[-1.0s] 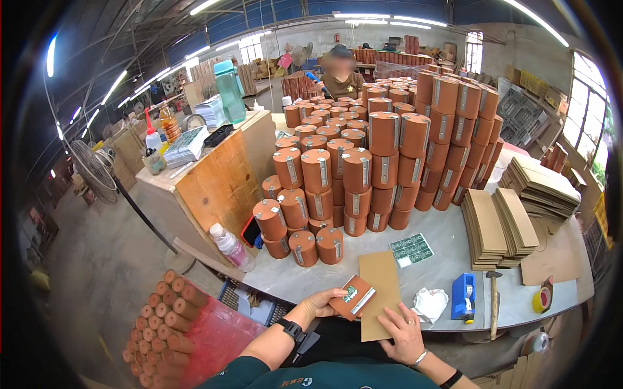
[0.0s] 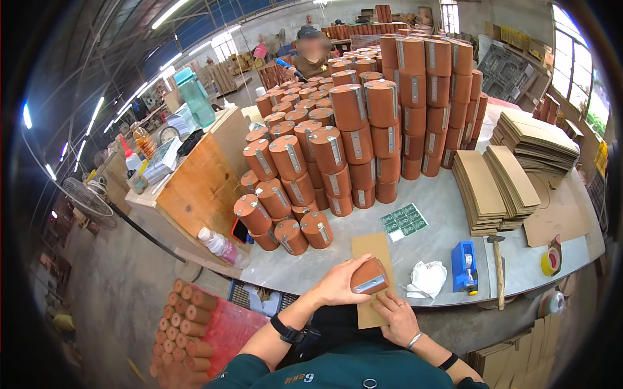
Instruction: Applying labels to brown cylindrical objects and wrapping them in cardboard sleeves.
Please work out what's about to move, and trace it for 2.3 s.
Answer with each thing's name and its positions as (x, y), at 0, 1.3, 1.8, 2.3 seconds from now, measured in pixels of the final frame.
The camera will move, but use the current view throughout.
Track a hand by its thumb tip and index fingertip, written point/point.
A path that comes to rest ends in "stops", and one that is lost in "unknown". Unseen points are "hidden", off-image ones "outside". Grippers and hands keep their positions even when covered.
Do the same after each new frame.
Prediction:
left hand: (368, 298)/(368, 255) (371, 293)/(379, 260) (374, 295)/(381, 262) (379, 281)/(382, 266)

